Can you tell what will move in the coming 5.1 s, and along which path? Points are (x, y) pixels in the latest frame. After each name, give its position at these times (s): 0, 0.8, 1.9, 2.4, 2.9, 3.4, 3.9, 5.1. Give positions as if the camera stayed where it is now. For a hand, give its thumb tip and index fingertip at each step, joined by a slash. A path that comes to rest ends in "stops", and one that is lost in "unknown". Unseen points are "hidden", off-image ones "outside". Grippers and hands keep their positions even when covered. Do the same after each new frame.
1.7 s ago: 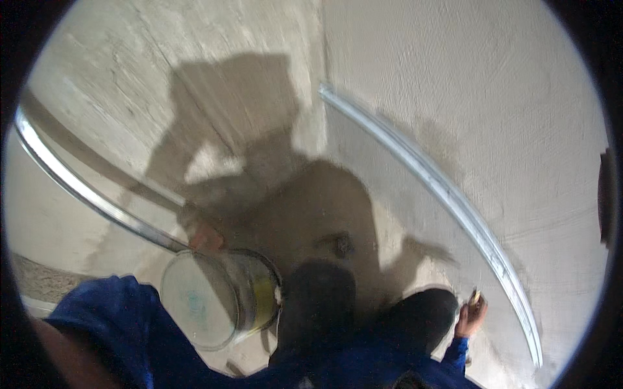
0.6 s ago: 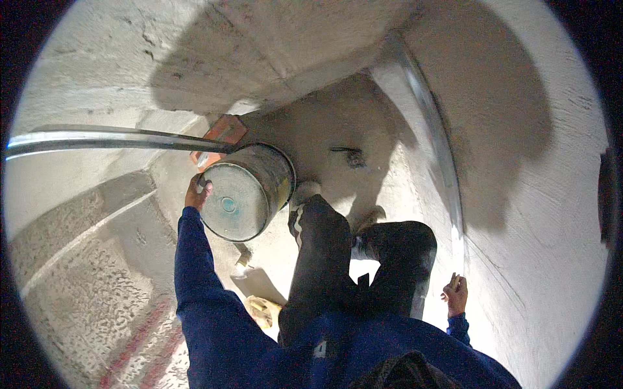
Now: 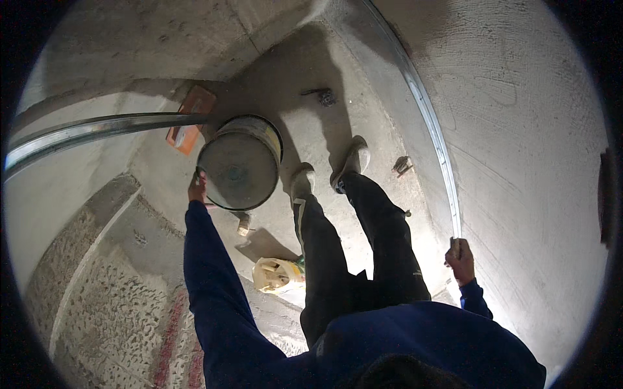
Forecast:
dusty plastic bucket with yellow label: (240, 165) (267, 165) (302, 152) stops
small wooden stick with string: (457, 248) (447, 309) (473, 319) (449, 305) hidden hidden hidden hidden
left hand: (202, 173)/(195, 174) (240, 191)/(248, 193) (347, 262)/(345, 247) (461, 307)/(458, 290) unknown
right hand: (450, 255)/(453, 245) (439, 315)/(445, 307) (463, 326)/(465, 317) (440, 314)/(448, 303) (459, 270)/(456, 267) (489, 308)/(487, 304) (523, 377)/(524, 373) unknown

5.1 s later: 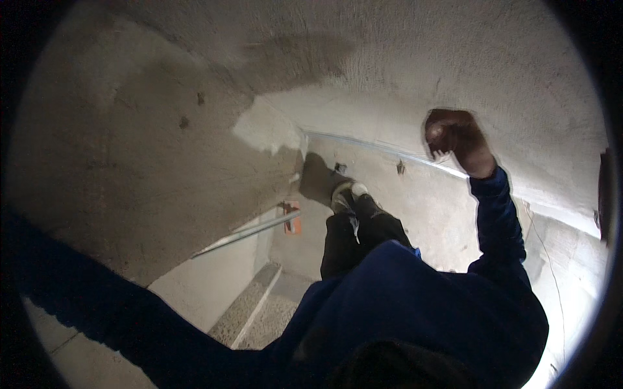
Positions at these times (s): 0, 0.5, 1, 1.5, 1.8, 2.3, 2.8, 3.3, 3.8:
right hand: (435, 133)/(431, 140) (262, 135)/(266, 134) (193, 96)/(204, 92) (140, 64)/(157, 60) (140, 60)/(153, 64) (143, 53)/(149, 53) (152, 59)/(162, 62) (163, 91)/(149, 78) (183, 81)/(171, 69)

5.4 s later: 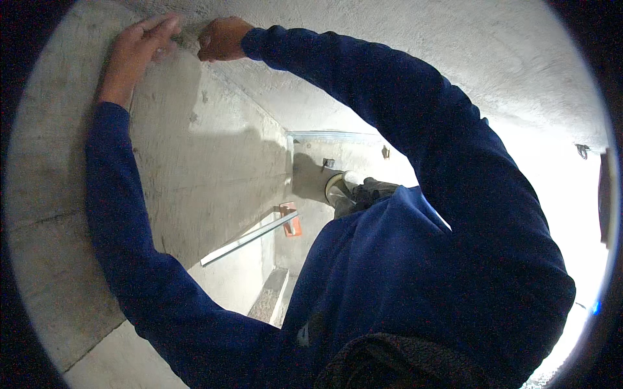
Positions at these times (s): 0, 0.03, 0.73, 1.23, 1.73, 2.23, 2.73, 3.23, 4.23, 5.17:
left hand: (172, 24)/(175, 20) (171, 24)/(175, 21) (175, 18)/(181, 19) (173, 21)/(173, 28) (169, 17)/(170, 16) (168, 17)/(172, 20) (168, 15)/(174, 21) stops
right hand: (200, 56)/(208, 50) (200, 56)/(208, 50) (200, 51)/(206, 45) (195, 56)/(200, 49) (196, 58)/(199, 45) (202, 52)/(210, 38) (206, 47)/(211, 41) (206, 52)/(208, 44) stops

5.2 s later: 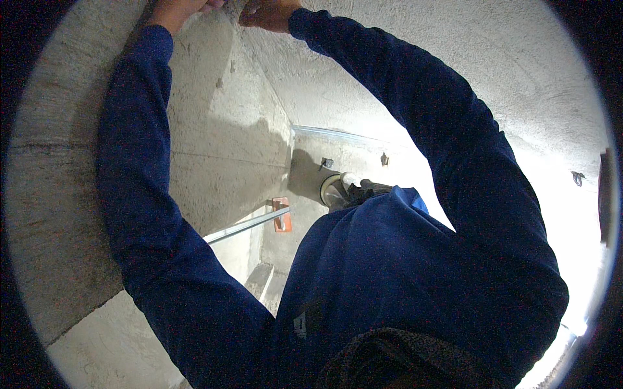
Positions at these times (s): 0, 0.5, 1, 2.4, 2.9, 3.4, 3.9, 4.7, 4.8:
dusty plastic bucket with yellow label: (333, 190) (333, 190) (333, 190) (333, 190) (337, 205) (338, 208) (315, 232) (306, 235) (308, 237)
right hand: (244, 20)/(247, 18) (318, 70)/(319, 55) (385, 195)/(378, 192) (354, 171)/(341, 168) (351, 171)/(339, 172) (342, 179)/(334, 179) (321, 211)/(306, 217) (317, 212)/(302, 213) (314, 198)/(300, 197)

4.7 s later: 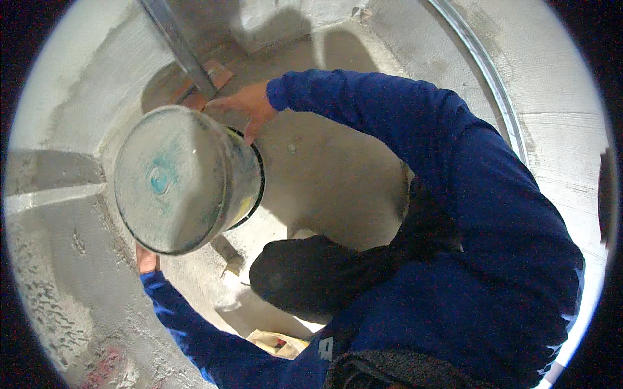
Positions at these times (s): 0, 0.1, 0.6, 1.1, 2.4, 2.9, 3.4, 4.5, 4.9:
dusty plastic bucket with yellow label: (187, 180) (307, 74) stops
tape measure with green blade: hidden hidden (361, 91) outside outside (443, 4) (429, 15) (258, 42) (244, 58)
metal plumb bob: (358, 14) (358, 14) hidden hidden hidden hidden hidden (364, 27) (345, 22)
left hand: (154, 242)/(143, 223) (154, 254)/(136, 237) (199, 262)/(181, 255) outside outside outside (412, 31)/(393, 11) (252, 46)/(245, 45) (243, 62)/(239, 60)
right hand: (254, 136)/(218, 103) (282, 103)/(257, 72) (347, 95)/(345, 87) outside/(305, 2) outside outside (403, 17)/(400, 17) (371, 25)/(373, 18) (353, 28)/(359, 13)

